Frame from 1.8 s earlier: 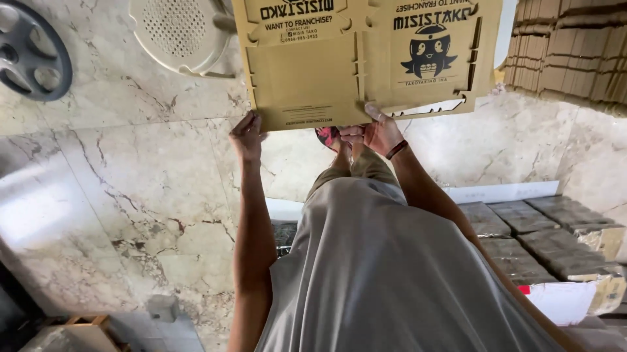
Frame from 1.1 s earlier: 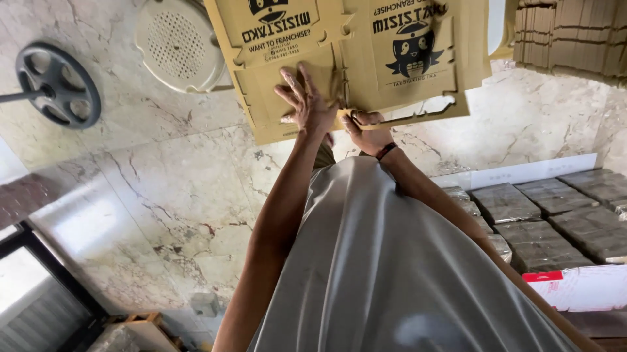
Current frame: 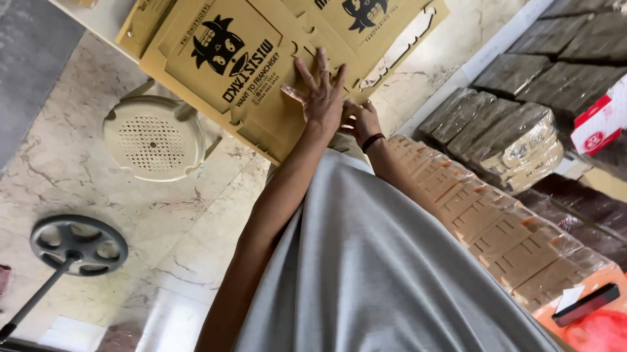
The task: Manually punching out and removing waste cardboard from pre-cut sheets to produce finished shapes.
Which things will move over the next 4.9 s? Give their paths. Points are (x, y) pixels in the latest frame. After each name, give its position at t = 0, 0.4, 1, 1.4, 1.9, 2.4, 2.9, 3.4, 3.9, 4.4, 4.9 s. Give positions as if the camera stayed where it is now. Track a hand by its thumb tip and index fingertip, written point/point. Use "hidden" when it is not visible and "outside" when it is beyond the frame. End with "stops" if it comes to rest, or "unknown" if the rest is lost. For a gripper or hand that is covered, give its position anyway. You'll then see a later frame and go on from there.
stack of die-cut brown cardboard sheets: (294, 41) (295, 51) (305, 51) (304, 55) (305, 48) (308, 47) (308, 50) (295, 57) (292, 64) (294, 71) (294, 79)
left hand: (324, 101)/(345, 63) (318, 104)/(345, 66) (333, 103)/(329, 60) (347, 103)/(308, 69) (344, 104)/(312, 68) (333, 106)/(313, 65) (325, 119)/(301, 75) (330, 129)/(299, 77) (331, 129)/(299, 77) (310, 132)/(303, 88) (298, 153)/(324, 129)
right hand: (345, 101)/(352, 106) (343, 105)/(347, 100) (360, 116)/(356, 113) (357, 95)/(349, 105) (355, 94)/(349, 101) (355, 95)/(349, 101) (347, 112)/(346, 130) (336, 121)/(341, 140) (336, 122)/(339, 139) (317, 147)/(313, 155) (303, 159)/(305, 173)

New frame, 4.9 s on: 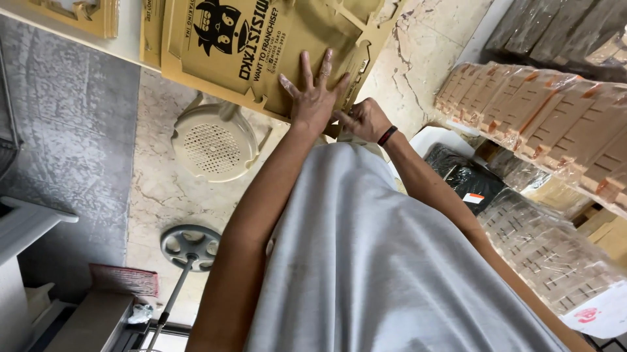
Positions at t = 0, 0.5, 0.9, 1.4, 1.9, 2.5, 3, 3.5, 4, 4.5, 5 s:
stack of die-cut brown cardboard sheets: (299, 22) (290, 19) (292, 10) outside outside outside outside outside outside outside outside
left hand: (330, 106)/(351, 69) (321, 105)/(344, 60) (327, 101)/(348, 56) (333, 101)/(358, 61) (336, 105)/(360, 61) (352, 87)/(353, 61) outside outside outside outside outside
right hand: (335, 109)/(342, 125) (332, 128)/(331, 139) (338, 116)/(330, 135) (346, 108)/(340, 121) (349, 107)/(344, 122) (345, 116)/(340, 128) (347, 129)/(343, 148) (420, 30)/(423, 19) outside outside outside

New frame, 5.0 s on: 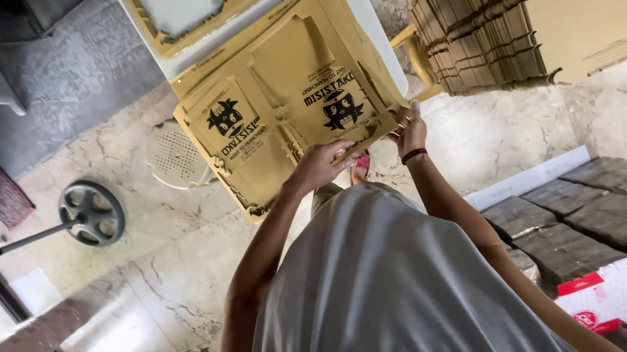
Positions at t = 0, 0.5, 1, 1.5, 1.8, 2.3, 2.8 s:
left hand: (351, 164)/(356, 146) (369, 149)/(373, 135) (261, 165)/(233, 161) (239, 177)/(211, 157) (227, 177)/(220, 153) (217, 180)/(220, 156) (217, 174)/(219, 160)
right hand: (415, 102)/(401, 108) (408, 89)/(391, 101) (377, 95)/(387, 87) (358, 62)/(331, 43) (359, 63)/(340, 53) (361, 61)/(340, 56) (366, 61)/(352, 53)

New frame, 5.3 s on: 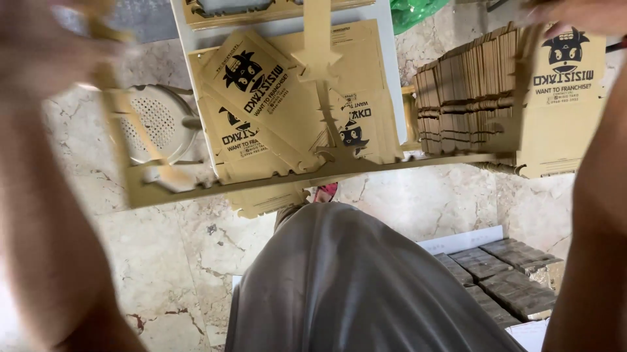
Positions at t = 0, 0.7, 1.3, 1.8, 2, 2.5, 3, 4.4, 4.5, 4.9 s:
stack of die-cut brown cardboard sheets: (316, 59) (345, 117) (345, 121) (368, 91) (377, 91) (380, 92) (333, 105) (310, 127) (312, 125) (314, 121)
left hand: (126, 49)/(93, 40) (262, 131)/(269, 110) (262, 148)/(267, 126) (250, 122)/(257, 90) (253, 128)/(254, 96) (259, 115)/(257, 83) (164, 132)/(159, 93) (223, 152)/(227, 132) (226, 152)/(231, 130) (231, 146)/(236, 129)

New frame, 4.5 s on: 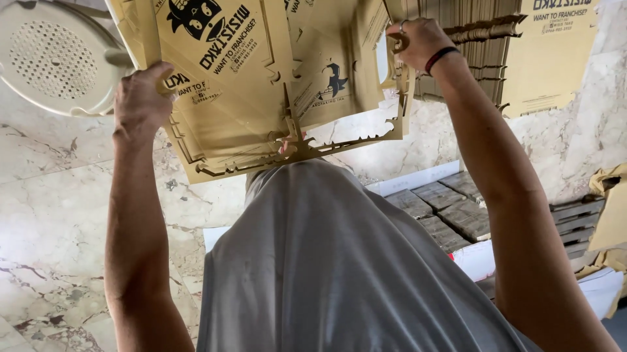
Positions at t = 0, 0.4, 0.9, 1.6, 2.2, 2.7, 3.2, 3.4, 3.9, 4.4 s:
stack of die-cut brown cardboard sheets: (281, 59) (283, 53) (292, 59) (292, 63) (295, 62) (293, 63) stops
left hand: (172, 97)/(174, 66) (178, 88)/(180, 65) (367, 134)/(364, 116) (375, 123)/(372, 123) (328, 107)/(356, 90) (192, 115)/(187, 66) (188, 118)/(177, 70) (169, 132)/(138, 97) (224, 156)/(175, 155) (214, 171)/(173, 168)
right hand: (399, 61)/(387, 35) (403, 58)/(387, 36) (409, 55)/(389, 36) (409, 54)/(392, 40) (397, 60)/(385, 44) (408, 67)/(390, 44) (398, 70)/(388, 51) (401, 66)/(388, 50) (397, 75)/(389, 50) (403, 71)/(388, 42)

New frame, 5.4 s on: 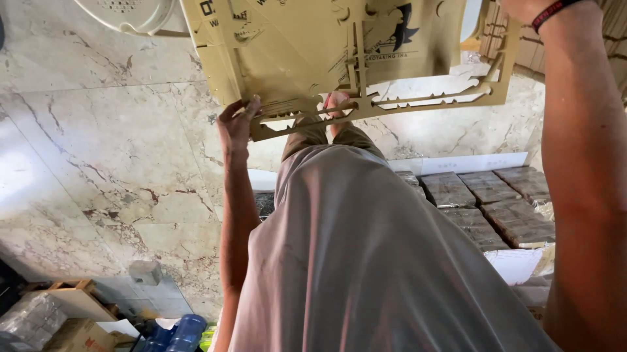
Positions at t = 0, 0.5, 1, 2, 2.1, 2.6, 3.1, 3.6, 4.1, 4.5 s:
stack of die-cut brown cardboard sheets: (355, 12) (352, 1) (347, 4) outside outside (359, 4) outside (360, 3) stops
left hand: (260, 98)/(248, 99) (246, 79)/(245, 78) (225, 84)/(222, 79) (235, 37)/outside (234, 37)/outside (239, 42)/(237, 40) (239, 56)/(212, 23) (236, 31)/(240, 31) (244, 46)/outside (233, 44)/(247, 17)

